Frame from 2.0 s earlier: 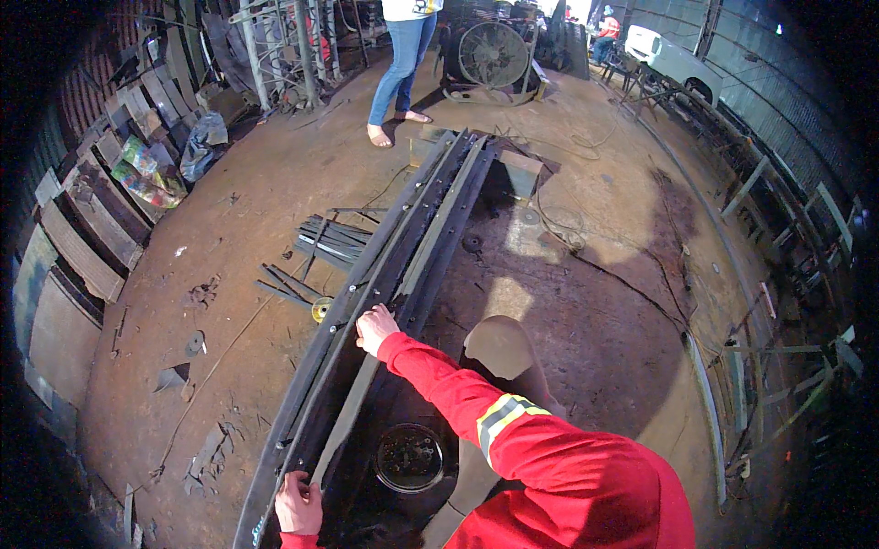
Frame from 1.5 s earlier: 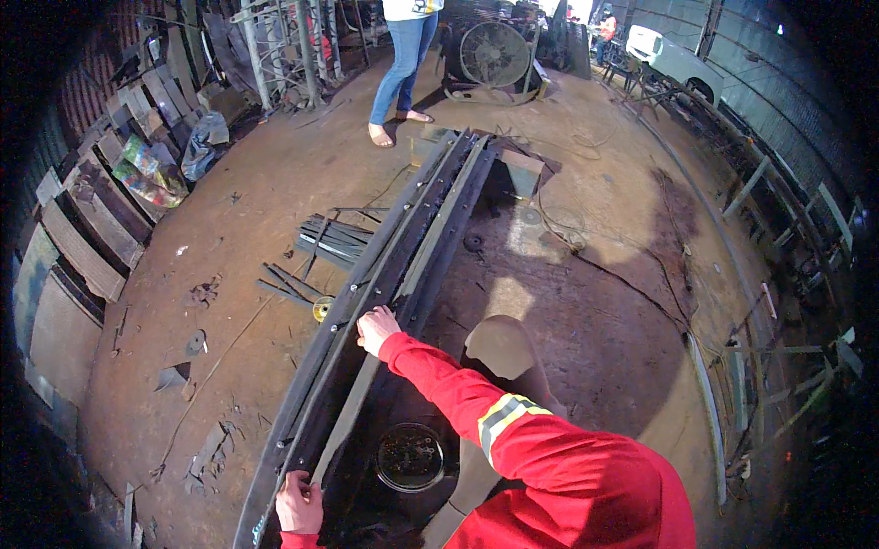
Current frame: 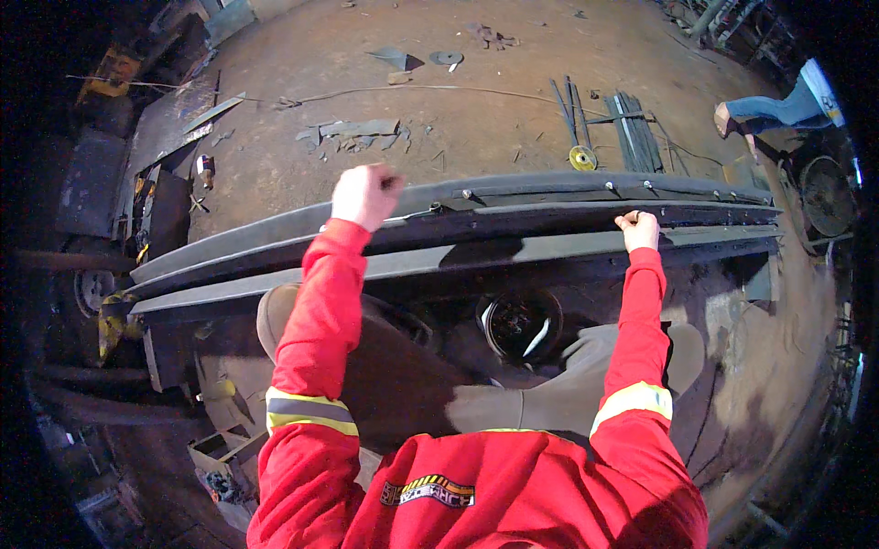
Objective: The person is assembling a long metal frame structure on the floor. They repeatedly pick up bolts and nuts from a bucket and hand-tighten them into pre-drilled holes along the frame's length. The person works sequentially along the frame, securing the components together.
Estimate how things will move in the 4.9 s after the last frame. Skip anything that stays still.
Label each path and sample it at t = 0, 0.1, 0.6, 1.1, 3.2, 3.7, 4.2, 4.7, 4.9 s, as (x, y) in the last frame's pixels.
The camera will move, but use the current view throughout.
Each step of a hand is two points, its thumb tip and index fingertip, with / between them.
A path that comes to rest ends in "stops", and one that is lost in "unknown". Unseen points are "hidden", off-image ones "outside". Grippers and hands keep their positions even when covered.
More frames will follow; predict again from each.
small black socket wrench: hidden hidden hidden (419, 193) (433, 183) (445, 180) (507, 203) (475, 234) (475, 234)
left hand: (402, 181)/(383, 185) (432, 197)/(414, 192) (439, 206)/(424, 199) (429, 199)/(421, 193) (437, 191)/(438, 174) (444, 190)/(452, 171) (421, 191)/(429, 179) (476, 241)/(455, 247) (475, 237)/(459, 243)
right hand: (617, 219)/(625, 224) (617, 220)/(624, 226) (618, 218)/(623, 221) (610, 218)/(618, 220) (616, 215)/(620, 220) (469, 185)/(468, 157) (497, 212)/(503, 194) (487, 244)/(486, 240) (486, 243)/(486, 241)

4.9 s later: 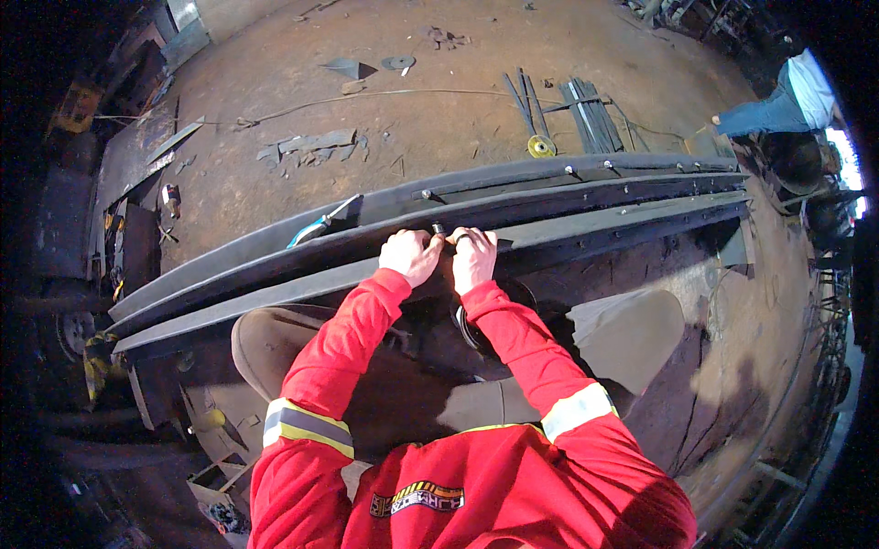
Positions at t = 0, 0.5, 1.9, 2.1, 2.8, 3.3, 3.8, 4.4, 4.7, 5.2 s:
right hand: (452, 241)/(451, 239) (448, 241)/(449, 235) (449, 257)/(456, 247) (449, 258)/(456, 250) (448, 261)/(456, 250) (450, 259)/(457, 254) (449, 251)/(452, 249) (451, 248)/(455, 246) (441, 259)/(448, 256) (451, 260)/(455, 254)

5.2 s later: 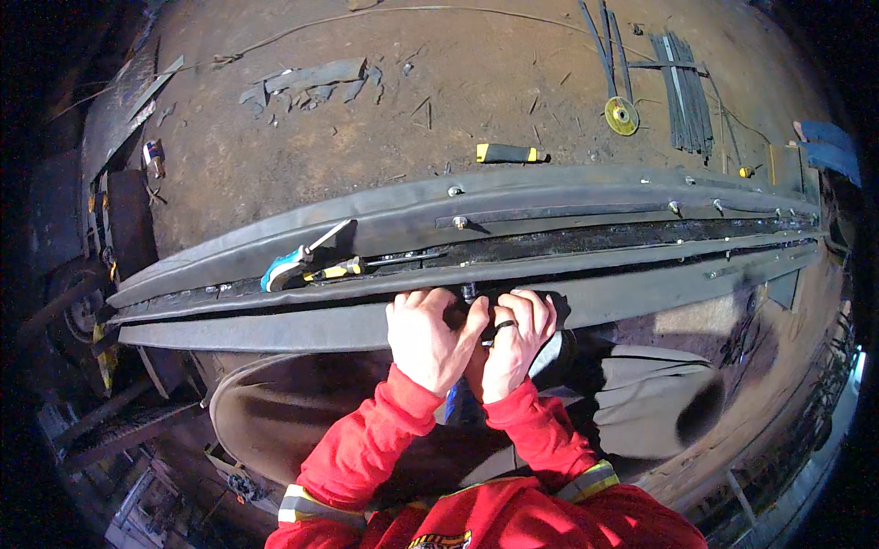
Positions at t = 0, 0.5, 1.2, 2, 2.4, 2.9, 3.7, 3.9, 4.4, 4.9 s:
small black socket wrench: (468, 294) (468, 289) (471, 263) (468, 263) (471, 260) (467, 254) (466, 257) (465, 254) (450, 264) (459, 266)
left hand: (477, 302)/(452, 312) (477, 302)/(456, 309) (484, 274)/(454, 278) (483, 268)/(454, 272) (482, 270)/(453, 274) (484, 263)/(452, 267) (477, 264)/(450, 275) (480, 259)/(448, 266) (453, 234)/(426, 248) (458, 254)/(427, 262)
right hand: (485, 319)/(491, 310) (482, 311)/(490, 302) (495, 285)/(498, 277) (478, 292)/(497, 279) (469, 282)/(482, 272) (465, 279)/(487, 271) (463, 273)/(476, 266) (465, 273)/(479, 263) (446, 283)/(472, 271) (446, 284)/(460, 272)

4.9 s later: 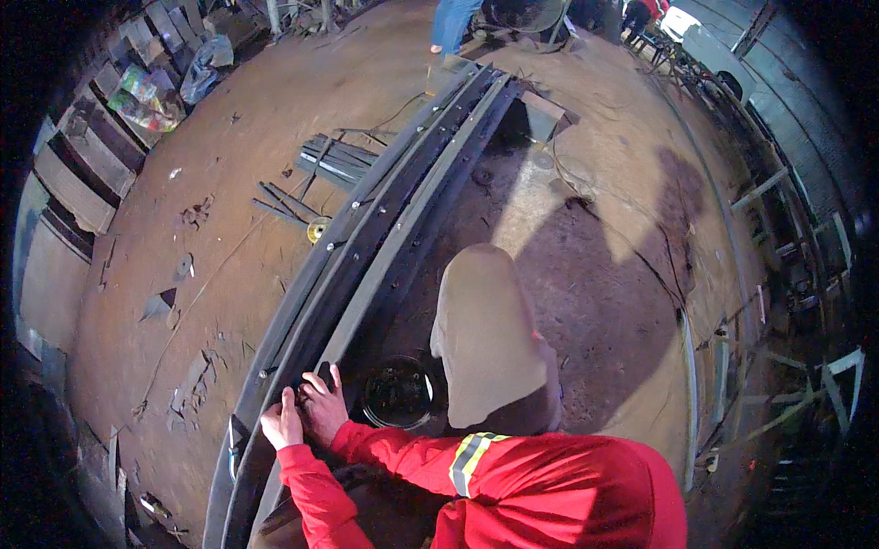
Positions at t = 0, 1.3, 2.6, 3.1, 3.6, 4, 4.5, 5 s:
left hand: (287, 390)/(289, 410) (292, 386)/(302, 404) (301, 398)/(307, 407) (303, 396)/(306, 415) (302, 393)/(306, 411) (307, 393)/(310, 411) (299, 388)/(299, 408) (294, 405)/(294, 414)
right hand: (300, 408)/(301, 397) (303, 397)/(310, 386) (317, 406)/(322, 398) (313, 410)/(316, 400) (315, 409)/(317, 393) (316, 396)/(311, 387) (284, 385)/(285, 383) (276, 403)/(277, 394)

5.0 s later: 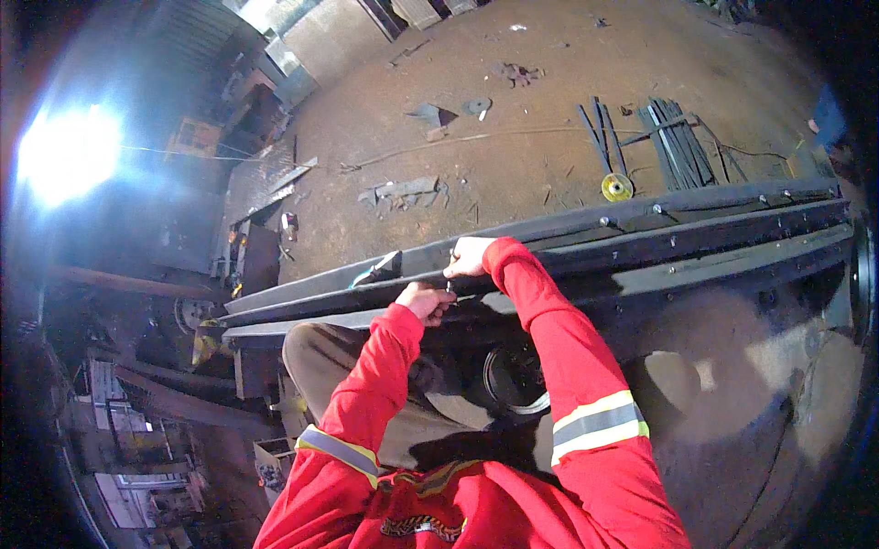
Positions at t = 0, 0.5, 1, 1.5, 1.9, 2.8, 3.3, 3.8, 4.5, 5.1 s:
small black socket wrench: (449, 290) (450, 290) (449, 289) (448, 287) (451, 286) (578, 283) (628, 279) (632, 280) stops
left hand: (456, 295)/(450, 299) (452, 295)/(450, 301) (450, 291)/(450, 296) (457, 293)/(444, 297) (464, 298)/(442, 290) (579, 287)/(570, 289) (607, 260)/(611, 234) (596, 263)/(618, 240) stops
right hand: (445, 279)/(457, 272) (445, 282)/(456, 272) (442, 273)/(457, 265) (439, 273)/(456, 264) (438, 273)/(456, 263) (581, 308)/(586, 290) (620, 283)/(631, 273) (624, 284)/(633, 275) (629, 273)/(639, 273) (623, 282)/(637, 268)

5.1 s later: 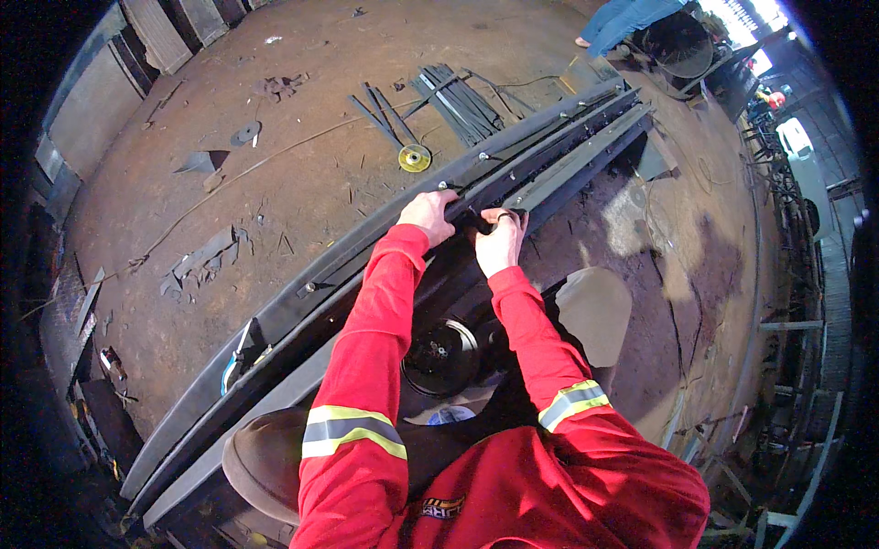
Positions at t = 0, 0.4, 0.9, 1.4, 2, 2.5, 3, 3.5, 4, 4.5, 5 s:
small black socket wrench: (483, 224) (482, 221) (481, 215) (480, 219) (473, 217) stops
right hand: (473, 233)/(480, 215) (477, 226)/(480, 215) (475, 216)/(481, 203) (472, 225)/(481, 218) (469, 225)/(483, 202) (468, 219)/(480, 216) (471, 214)/(475, 211) (465, 227)/(474, 208) (466, 220)/(476, 222) (462, 213)/(475, 218) (466, 229)/(472, 214)

